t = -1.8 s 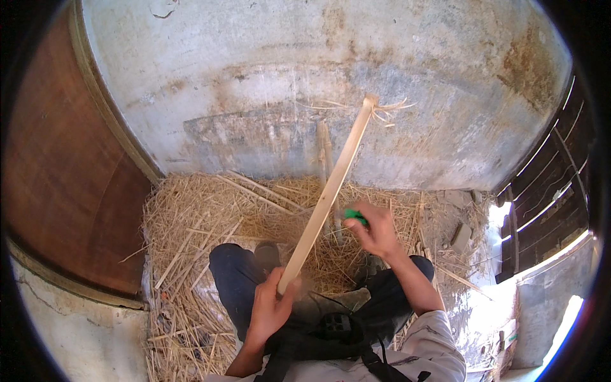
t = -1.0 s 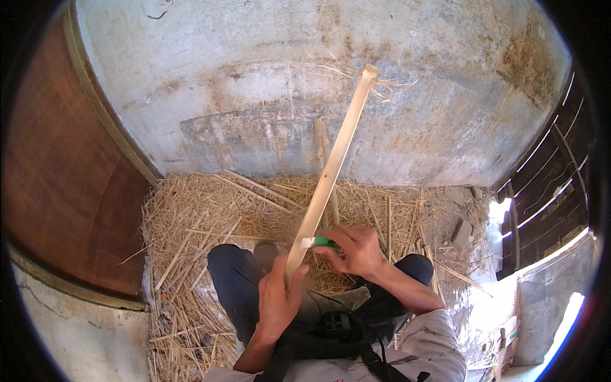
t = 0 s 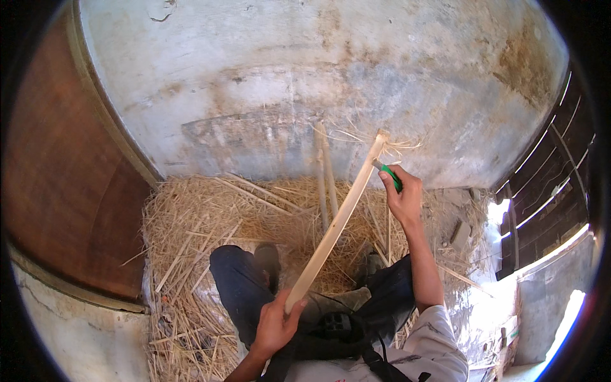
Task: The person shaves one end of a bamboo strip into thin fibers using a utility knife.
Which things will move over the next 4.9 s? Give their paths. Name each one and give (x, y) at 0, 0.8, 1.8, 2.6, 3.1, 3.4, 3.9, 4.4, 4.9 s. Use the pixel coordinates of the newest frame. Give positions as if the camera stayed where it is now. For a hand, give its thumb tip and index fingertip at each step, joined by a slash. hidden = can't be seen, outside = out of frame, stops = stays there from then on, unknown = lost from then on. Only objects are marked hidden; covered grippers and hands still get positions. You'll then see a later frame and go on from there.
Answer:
long flat bamboo strip: (340, 222) (336, 223) (340, 178) (336, 158) (336, 164) (335, 173) (334, 181) (344, 208) (330, 195)
green utility knife: (390, 174) (386, 189) (366, 198) (324, 239) (332, 230) (339, 222) (341, 219) (385, 178) (370, 207)
left hand: (304, 301)/(297, 293) (298, 303)/(299, 293) (299, 272)/(294, 269) (304, 259)/(298, 254) (302, 265)/(298, 264) (303, 272)/(299, 271) (300, 280)/(296, 276) (299, 301)/(294, 299) (294, 291)/(290, 291)
right hand: (381, 172)/(385, 171) (394, 167)/(375, 183) (358, 203)/(355, 197) (318, 248)/(325, 232) (326, 236)/(333, 221) (331, 230)/(339, 216) (333, 226)/(341, 214) (375, 180)/(376, 175) (362, 209)/(371, 201)

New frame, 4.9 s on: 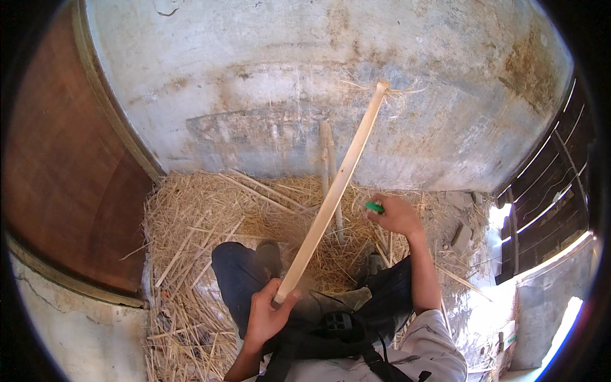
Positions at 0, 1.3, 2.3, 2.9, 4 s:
long flat bamboo strip: (335, 194) (366, 184) (346, 147) (346, 156) (357, 178)
green utility knife: (374, 207) (384, 201) (322, 247) (324, 243) (364, 212)
left hand: (297, 289)/(292, 289) (311, 283)/(312, 273) (307, 261)/(299, 263) (302, 262)/(296, 265) (310, 270)/(299, 262)
right hand: (366, 209)/(375, 201) (359, 201)/(357, 201) (318, 257)/(324, 240) (319, 251)/(326, 235) (339, 217)/(338, 212)

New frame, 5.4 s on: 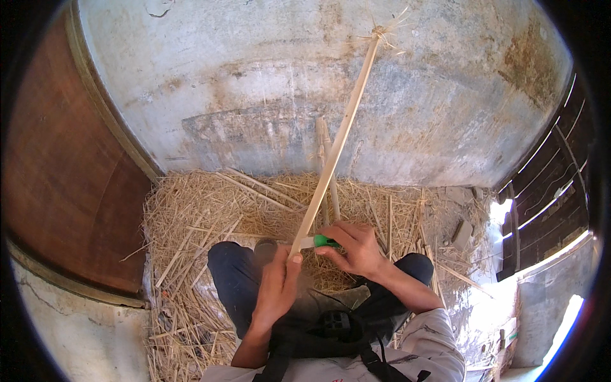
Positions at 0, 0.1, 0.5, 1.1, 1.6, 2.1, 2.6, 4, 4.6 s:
long flat bamboo strip: (338, 148) (340, 150) (342, 151) (341, 169) (353, 183) (349, 187) (348, 163) (345, 182) (342, 218)
green utility knife: (323, 241) (319, 242) (323, 237) (343, 213) (356, 216) (356, 215) (327, 237) (352, 209) (395, 166)
left hand: (296, 256)/(297, 255) (298, 256)/(300, 254) (301, 257)/(301, 260) (300, 267)/(298, 272) (304, 275)/(298, 275) (313, 260)/(302, 247) (308, 255)/(305, 243) (302, 273)/(304, 266) (293, 300)/(294, 291)
right hand: (316, 251)/(321, 233) (314, 253)/(320, 234) (318, 247)/(325, 230) (333, 223)/(341, 209) (335, 223)/(340, 211) (329, 222)/(330, 219) (319, 247)/(326, 229) (347, 213)/(352, 201) (385, 165)/(390, 162)

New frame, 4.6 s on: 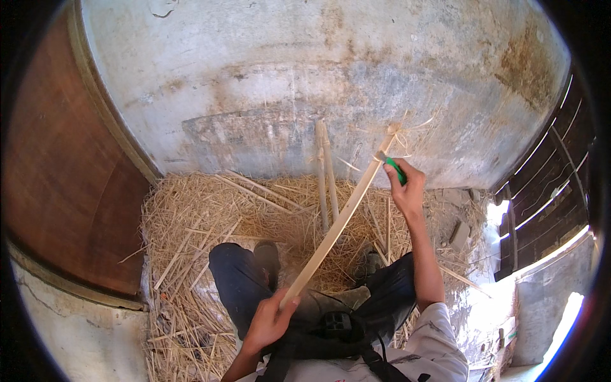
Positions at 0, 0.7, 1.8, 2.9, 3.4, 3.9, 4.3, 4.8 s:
long flat bamboo strip: (344, 219) (335, 216) (307, 145) (355, 148) (354, 155) (350, 169) (348, 182) (344, 196)
green utility knife: (394, 167) (404, 176) (361, 223) (330, 231) (333, 227) (340, 216) (352, 204) (363, 189)
left hand: (296, 300)/(297, 292) (277, 302)/(274, 296) (269, 207)/(271, 207) (309, 248)/(313, 254) (309, 257)/(310, 259) (303, 266)/(310, 261) (301, 278)/(304, 273) (294, 291)/(292, 292)
right hand: (385, 166)/(389, 164) (400, 161)/(392, 160) (356, 230)/(357, 216) (326, 241)/(332, 225) (332, 234)/(336, 220) (336, 224)/(342, 210) (347, 210)/(351, 199) (357, 194)/(360, 185)

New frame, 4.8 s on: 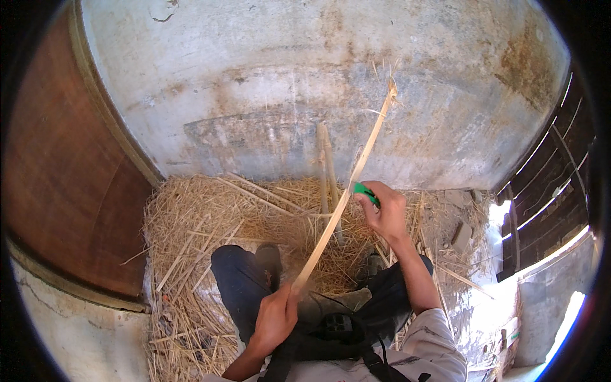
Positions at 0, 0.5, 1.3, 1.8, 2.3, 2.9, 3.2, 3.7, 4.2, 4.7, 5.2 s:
long flat bamboo strip: (345, 199) (354, 224) (333, 171) (339, 149) (337, 140) (337, 140) (342, 165) (347, 178) (347, 191) (340, 214) (318, 208)
green utility knife: (364, 191) (412, 160) (366, 201) (320, 250) (318, 251) (320, 248) (343, 219) (355, 208) (368, 195) (389, 167) (372, 190)
left hand: (295, 293)/(293, 294) (288, 311)/(289, 311) (292, 270)/(287, 255) (303, 266)/(302, 248) (304, 262)/(297, 242) (304, 265)/(298, 244) (309, 273)/(303, 255) (304, 283)/(302, 264) (295, 289)/(295, 274) (286, 304)/(285, 290) (277, 302)/(285, 304)
right hand: (357, 196)/(361, 187) (405, 162)/(406, 162) (358, 205)/(360, 196) (315, 260)/(321, 241) (312, 261)/(320, 243) (317, 251)/(326, 236) (335, 226)/(343, 213) (346, 213)/(353, 201) (359, 198)/(364, 189) (382, 165)/(386, 164) (383, 174)/(381, 174)

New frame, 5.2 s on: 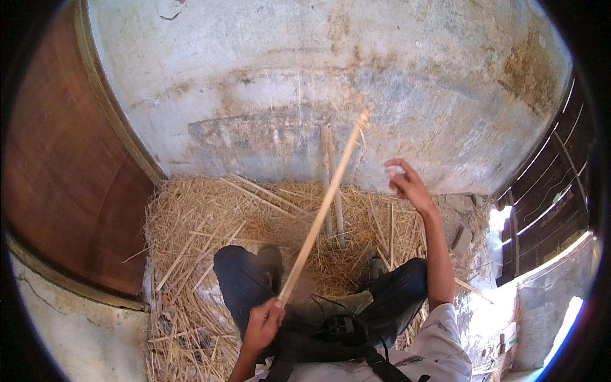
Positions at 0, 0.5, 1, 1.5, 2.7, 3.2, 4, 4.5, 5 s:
long flat bamboo strip: (323, 210) (327, 175) (336, 160) (340, 156) (327, 162) (325, 165) (336, 147) (341, 150) (355, 188)
green utility knife: (377, 194) (358, 216) (316, 254) (319, 252) (364, 239) (351, 231) (314, 259) (317, 257) (366, 212)
left hand: (280, 303)/(288, 305) (295, 280)/(303, 271) (302, 267)/(306, 261) (305, 264)/(307, 261) (286, 279)/(298, 274) (298, 278)/(303, 264) (301, 271)/(297, 251) (302, 275)/(298, 259) (304, 290)/(303, 279)
right hand: (388, 178)/(386, 178) (354, 225)/(362, 209) (315, 262)/(321, 247) (315, 262)/(323, 245) (358, 248)/(360, 225) (346, 237)/(348, 225) (311, 268)/(319, 251) (316, 264)/(326, 248) (354, 216)/(357, 205)

